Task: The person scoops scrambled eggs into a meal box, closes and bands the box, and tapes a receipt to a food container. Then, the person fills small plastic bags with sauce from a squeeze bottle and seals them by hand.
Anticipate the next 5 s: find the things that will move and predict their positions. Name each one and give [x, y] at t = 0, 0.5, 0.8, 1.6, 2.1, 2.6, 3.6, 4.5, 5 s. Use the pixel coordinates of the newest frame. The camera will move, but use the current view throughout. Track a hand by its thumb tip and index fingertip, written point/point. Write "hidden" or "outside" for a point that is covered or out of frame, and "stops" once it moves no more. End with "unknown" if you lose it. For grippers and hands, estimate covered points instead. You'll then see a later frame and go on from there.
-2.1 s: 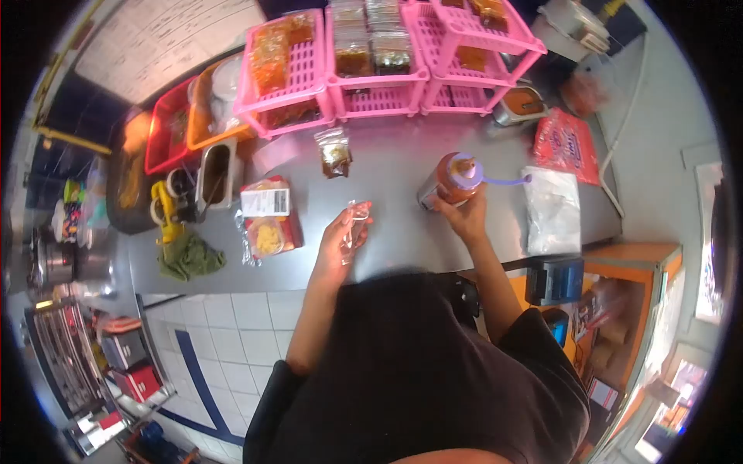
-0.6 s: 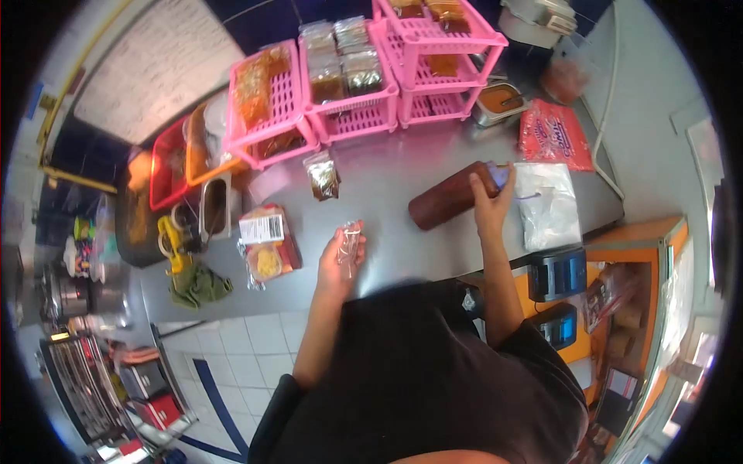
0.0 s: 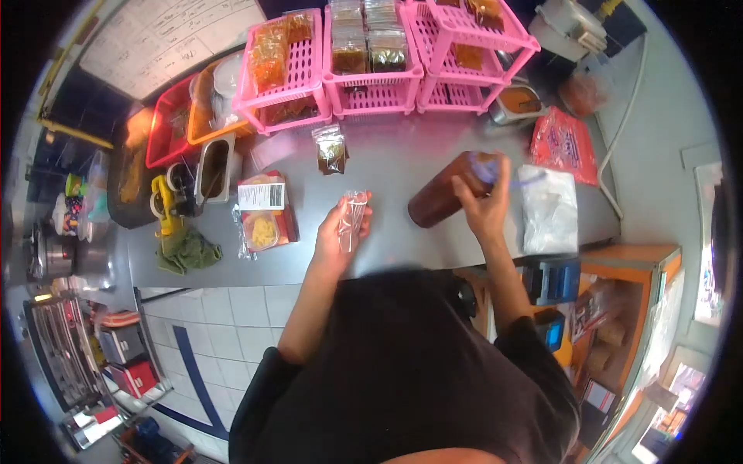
sauce squeeze bottle with purple cap: [450, 189] [448, 191] [449, 196] [438, 191] [456, 171] [464, 162] [465, 159] [437, 176] [452, 167]
small clear zip bag: [352, 219] [351, 221] [356, 230] [372, 226] [382, 227] [380, 238] [381, 239] [363, 233] [369, 232]
left hand: [340, 199]/[367, 196] [340, 202]/[364, 197] [344, 211]/[368, 205] [370, 225]/[382, 214] [380, 222]/[393, 220] [377, 215]/[403, 221] [380, 213]/[409, 207] [354, 209]/[383, 205] [360, 209]/[387, 205]
right hand: [460, 179]/[501, 152] [438, 209]/[468, 169] [450, 231]/[500, 206] [422, 211]/[450, 177] [449, 181]/[441, 169] [453, 186]/[431, 181] [456, 184]/[430, 179] [428, 187]/[447, 160] [393, 237]/[410, 199]

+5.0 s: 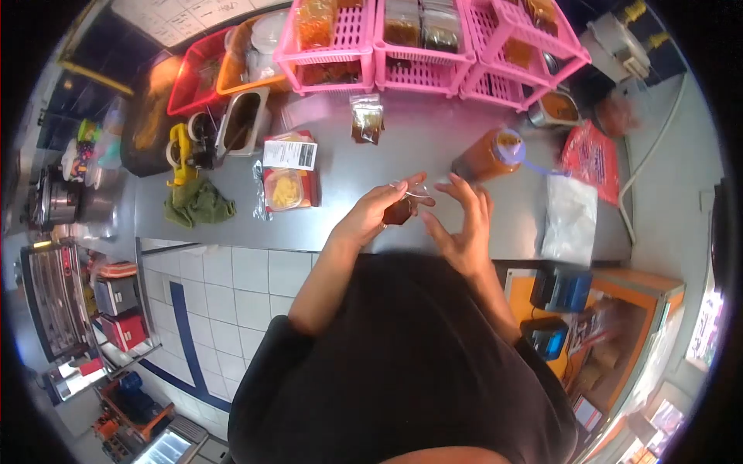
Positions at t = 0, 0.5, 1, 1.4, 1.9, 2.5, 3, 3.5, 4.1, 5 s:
small clear zip bag: [403, 205] [395, 200] [390, 201] [389, 188] [390, 191] [388, 194] [375, 157] [370, 121] stops
green cloth: [197, 203] [197, 203] [197, 203] [197, 203] [197, 203] [197, 203] [197, 203] [193, 202] [208, 215] [214, 210]
left hand: [401, 180]/[425, 180] [401, 195]/[399, 171] [396, 195]/[382, 161] [378, 175]/[356, 144] [399, 188]/[370, 135] [383, 191]/[349, 130] [291, 179]/[249, 153] [201, 204]/[190, 203] [204, 229]/[208, 234] [230, 254]/[234, 256]
right hand: [429, 214]/[455, 178] [413, 202]/[410, 162] [408, 202]/[404, 148] [409, 188]/[423, 134] [415, 187]/[423, 143] [411, 193]/[423, 149] [387, 148]/[389, 114] [386, 148]/[401, 131] [212, 233]/[211, 227] [311, 112]/[315, 107]

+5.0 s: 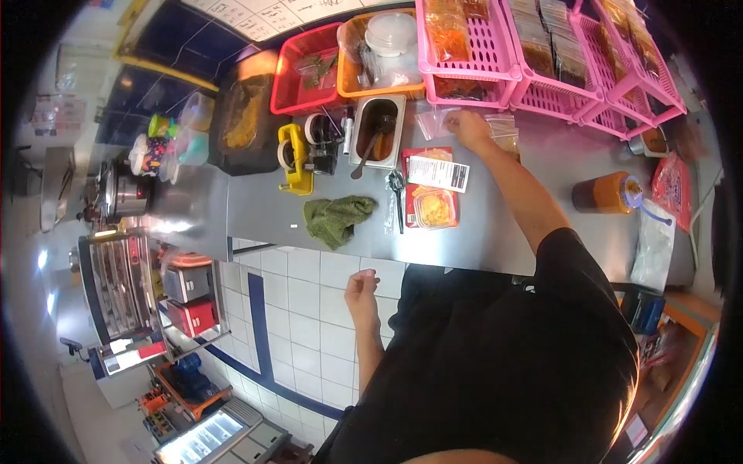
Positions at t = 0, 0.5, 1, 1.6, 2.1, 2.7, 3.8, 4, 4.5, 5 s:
small clear zip bag: [438, 122] [491, 158] [557, 247] [551, 226] [546, 229] [543, 235] [561, 254] [552, 233] [540, 223] [542, 233]
left hand: [369, 271]/[371, 272] [469, 234]/[465, 231] [550, 252]/[545, 245] [551, 226]/[540, 223] [543, 235]/[537, 231] [536, 241]/[529, 241] [562, 268]/[566, 233] [563, 248]/[556, 218] [541, 221]/[548, 214] [544, 233]/[551, 225]
right hand: [446, 126]/[448, 120] [502, 178]/[504, 172] [568, 254]/[574, 232] [558, 230]/[563, 206] [548, 239]/[555, 219] [555, 233]/[560, 222] [585, 235]/[552, 257] [601, 217]/[603, 211] [595, 210]/[632, 209] [606, 191]/[641, 167]

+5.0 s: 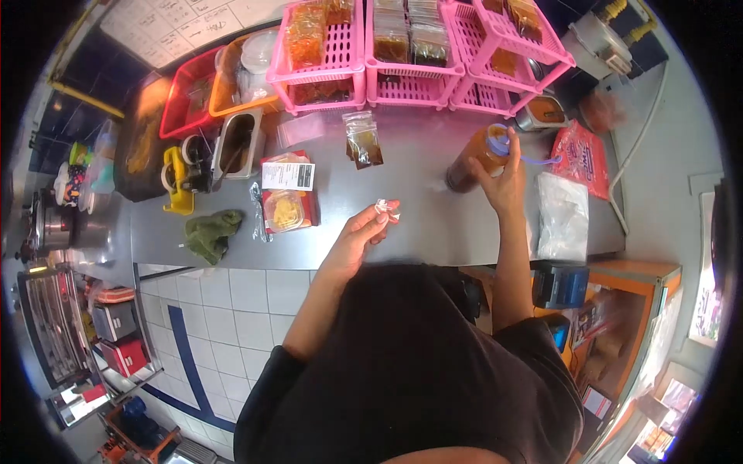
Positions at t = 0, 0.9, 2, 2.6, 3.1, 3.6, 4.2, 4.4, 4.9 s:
sauce squeeze bottle with purple cap: [478, 159] [484, 163] [465, 166] [459, 162] [479, 143] [480, 147] [479, 152] [480, 152] [458, 171]
small clear zip bag: [384, 215] [346, 204] [374, 203] [400, 207] [405, 214] [398, 223] [397, 224] [397, 223] [393, 214]
left hand: [383, 213]/[398, 205] [339, 203]/[355, 197] [375, 203]/[382, 196] [395, 206]/[404, 199] [397, 197]/[414, 201] [396, 196]/[418, 203] [400, 199]/[421, 205] [399, 199]/[419, 205] [384, 194]/[408, 200]
right hand: [470, 162]/[511, 126] [525, 163]/[514, 147] [457, 199]/[506, 181] [455, 169]/[456, 150] [462, 165]/[447, 159] [465, 171]/[444, 162] [463, 178]/[442, 167] [465, 178]/[443, 167] [454, 178]/[466, 150]

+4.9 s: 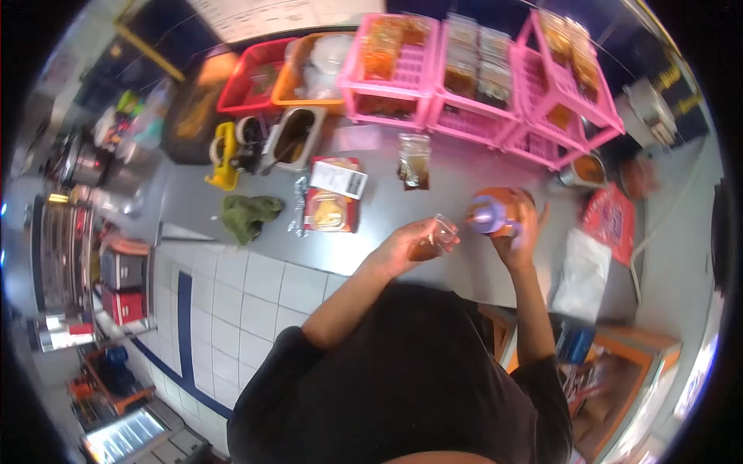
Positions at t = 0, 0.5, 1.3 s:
sauce squeeze bottle with purple cap: [499, 212] [516, 205] [516, 205]
left hand: [429, 219]/[449, 230] [431, 230]/[447, 237] [433, 239]/[429, 239]
right hand: [494, 218]/[511, 194] [457, 253]/[467, 234] [438, 249]/[451, 227]

